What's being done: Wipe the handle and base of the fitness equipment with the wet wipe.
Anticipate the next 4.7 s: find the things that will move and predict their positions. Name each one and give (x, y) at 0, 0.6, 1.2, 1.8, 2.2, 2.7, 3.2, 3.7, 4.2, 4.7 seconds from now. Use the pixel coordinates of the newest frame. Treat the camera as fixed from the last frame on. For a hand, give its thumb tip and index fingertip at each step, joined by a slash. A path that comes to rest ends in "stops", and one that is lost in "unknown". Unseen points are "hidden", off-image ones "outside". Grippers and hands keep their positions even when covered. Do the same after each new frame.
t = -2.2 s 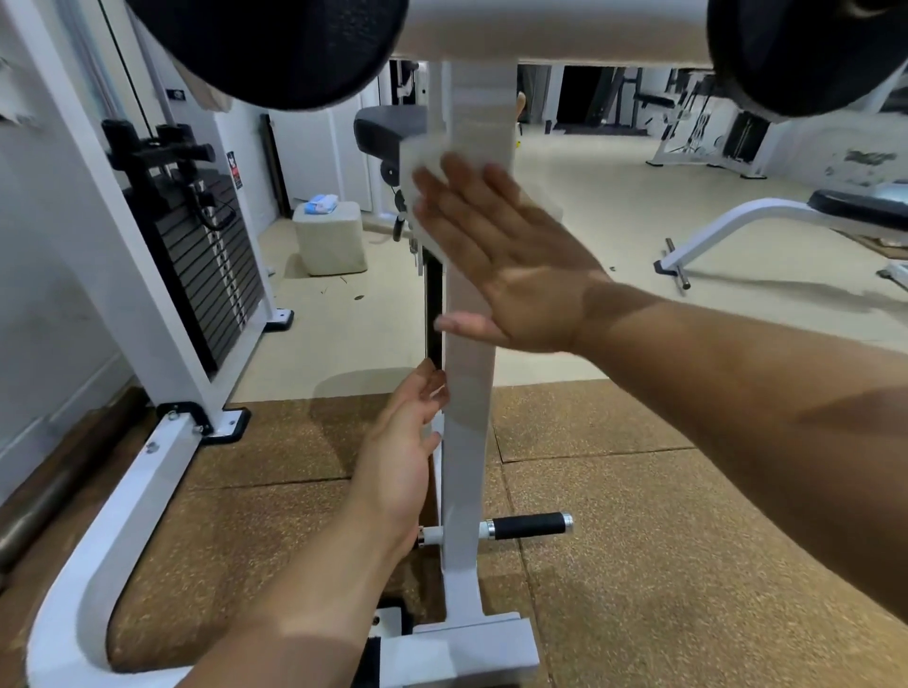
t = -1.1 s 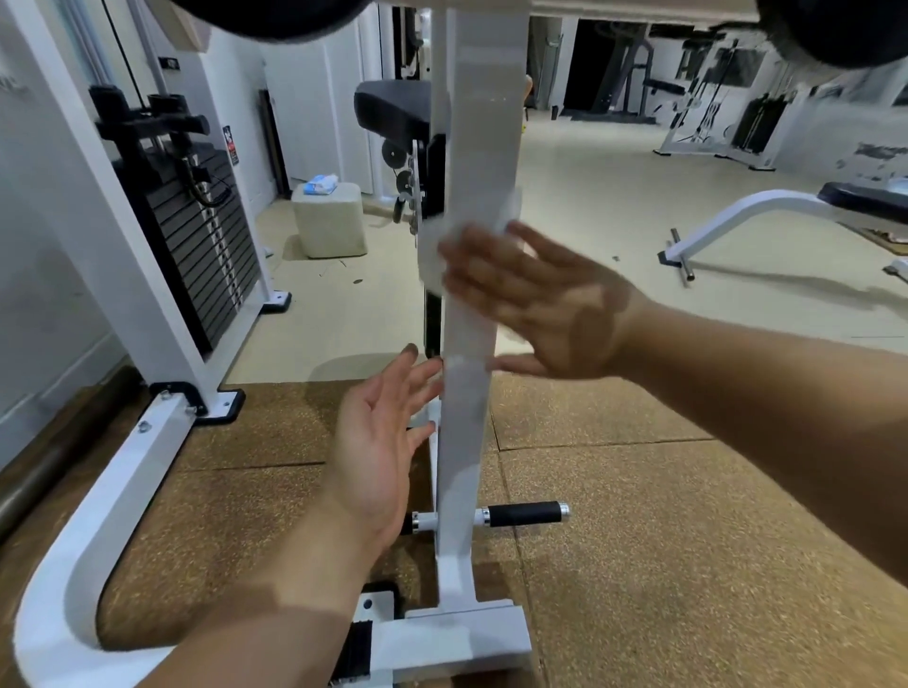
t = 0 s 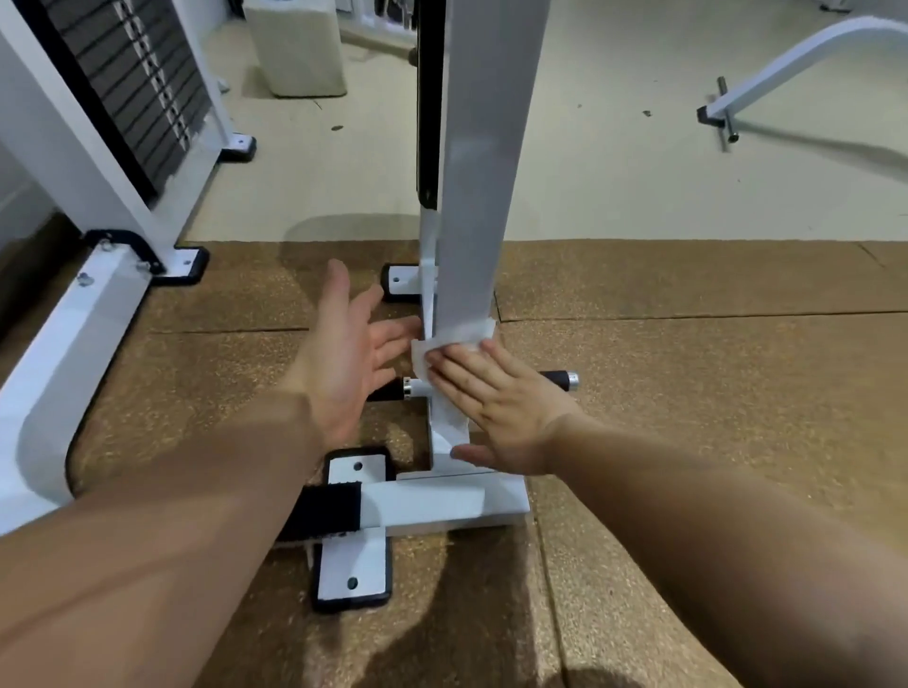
white wet wipe: (451, 349) (443, 459) (413, 491) (427, 498) (436, 488) (452, 484) (568, 403) (505, 375) (496, 369) (506, 372)
left hand: (338, 262)/(382, 283) (381, 441)/(374, 440) (353, 540)/(351, 472) (344, 558)/(348, 474) (394, 537)/(387, 455) (416, 500)/(412, 438) (499, 515)/(487, 428) (494, 528)/(480, 441) stops
right hand: (450, 446)/(436, 363) (392, 543)/(407, 460) (358, 576)/(381, 491) (387, 596)/(399, 500) (388, 601)/(402, 492) (428, 586)/(411, 493) (538, 446)/(577, 399) (481, 429)/(497, 372) (469, 424)/(492, 368) (471, 422)/(503, 368)

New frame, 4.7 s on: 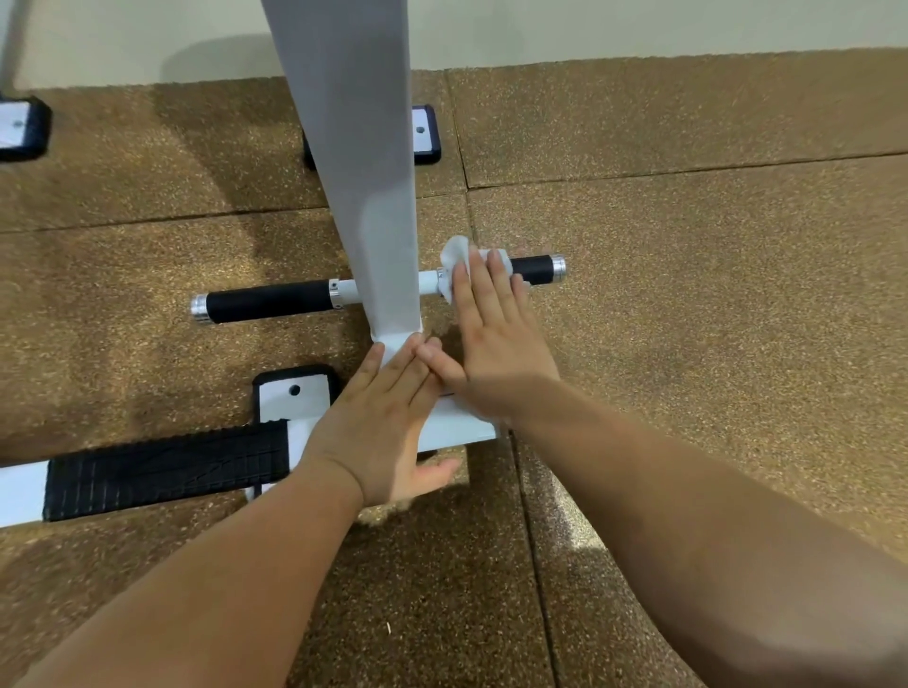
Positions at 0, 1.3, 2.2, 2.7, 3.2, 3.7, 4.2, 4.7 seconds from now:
white wet wipe: (468, 264) (503, 251) (519, 250) (451, 344) (249, 395) (245, 431) (225, 397) (236, 330)
left hand: (462, 455)/(443, 351) (461, 455)/(440, 355) (460, 452)/(440, 349) (412, 381)/(394, 348) (253, 408)/(270, 406) (217, 446)/(201, 469) (203, 399)/(168, 375) (182, 320)/(214, 294)
right hand: (423, 335)/(465, 258) (447, 299)/(504, 243) (460, 303)/(524, 244) (433, 409)/(461, 335) (242, 464)/(287, 382) (270, 469)/(292, 454) (266, 408)/(271, 404) (291, 368)/(315, 337)

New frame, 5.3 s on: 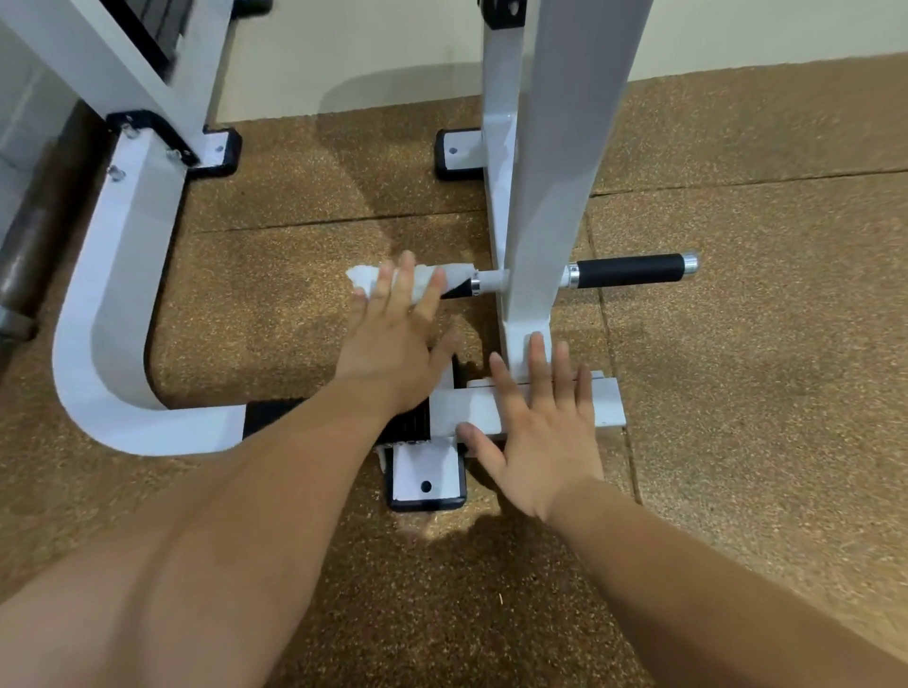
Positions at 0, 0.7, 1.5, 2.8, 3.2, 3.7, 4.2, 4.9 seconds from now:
white wet wipe: (411, 279) (451, 277) (404, 287) (453, 293) (424, 406) (398, 402) (387, 420) (313, 436)
left hand: (456, 328)/(433, 268) (489, 341)/(465, 275) (422, 320)/(395, 263) (413, 311)/(433, 253) (397, 446)/(422, 374) (419, 490)/(394, 389) (410, 515)/(378, 400) (334, 510)/(299, 400)
right hand: (464, 418)/(497, 352) (459, 423)/(494, 352) (457, 426)/(495, 356) (451, 437)/(493, 358) (459, 435)/(501, 353) (444, 465)/(481, 376) (446, 475)/(483, 377) (444, 479)/(484, 376)

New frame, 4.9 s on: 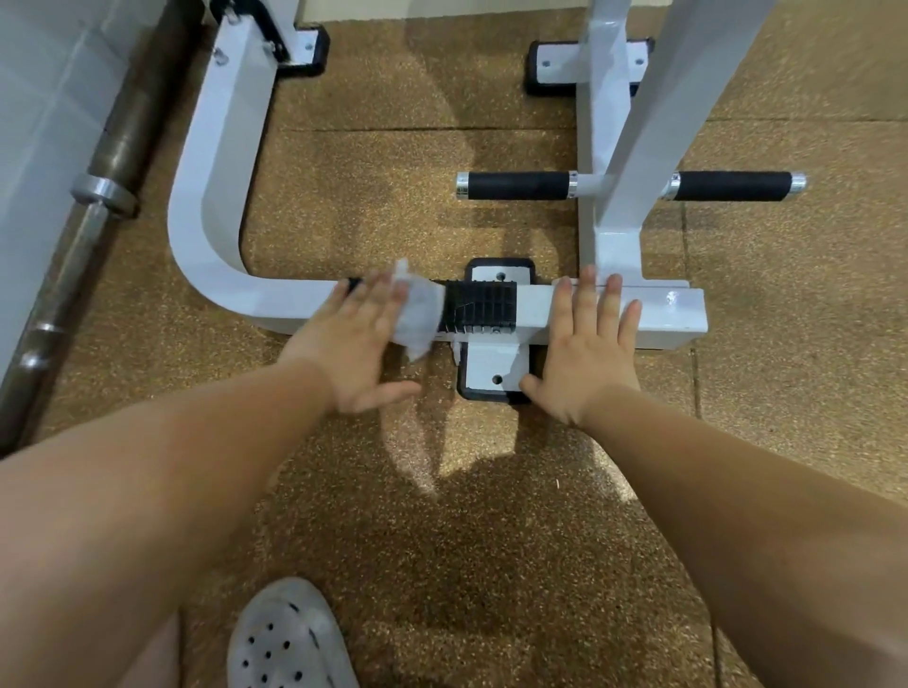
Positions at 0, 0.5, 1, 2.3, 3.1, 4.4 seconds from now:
white wet wipe: (411, 309) (492, 282) (411, 280) (245, 286) (263, 271) (203, 252)
left hand: (427, 377)/(399, 277) (516, 396)/(508, 287) (449, 398)/(428, 290) (295, 357)/(244, 270) (292, 361)/(271, 265) (268, 311)/(213, 243)
right hand: (521, 369)/(572, 276) (529, 376)/(570, 277) (444, 367)/(469, 264) (374, 361)/(385, 240) (310, 324)/(366, 236) (259, 271)/(318, 228)

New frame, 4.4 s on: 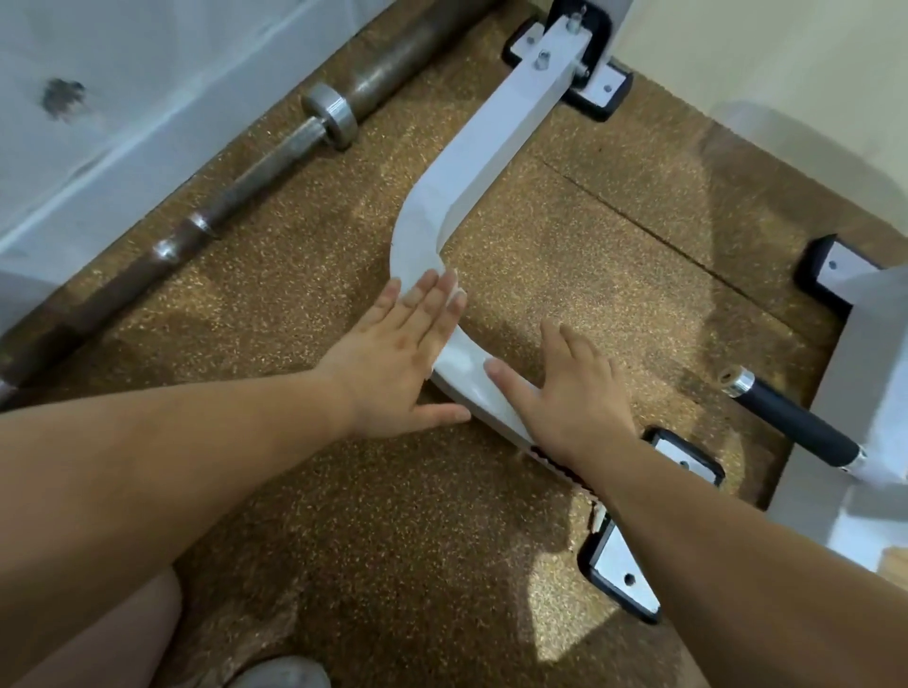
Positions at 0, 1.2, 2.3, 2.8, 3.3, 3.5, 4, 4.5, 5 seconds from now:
white wet wipe: (440, 289) (434, 157) (519, 64) (486, 104) (530, 58) (536, 51) (551, 33) (568, 41) (557, 56)
left hand: (471, 397)/(452, 282) (481, 250)/(453, 174) (576, 164)/(542, 83) (533, 210)/(511, 115) (558, 152)/(555, 68) (533, 131)/(515, 57) (572, 72)/(576, 37) (578, 126)/(587, 56) (565, 146)/(581, 65)
right hand: (493, 354)/(547, 314) (487, 340)/(553, 245) (493, 340)/(555, 247) (503, 254)/(579, 183) (508, 264)/(579, 188) stops

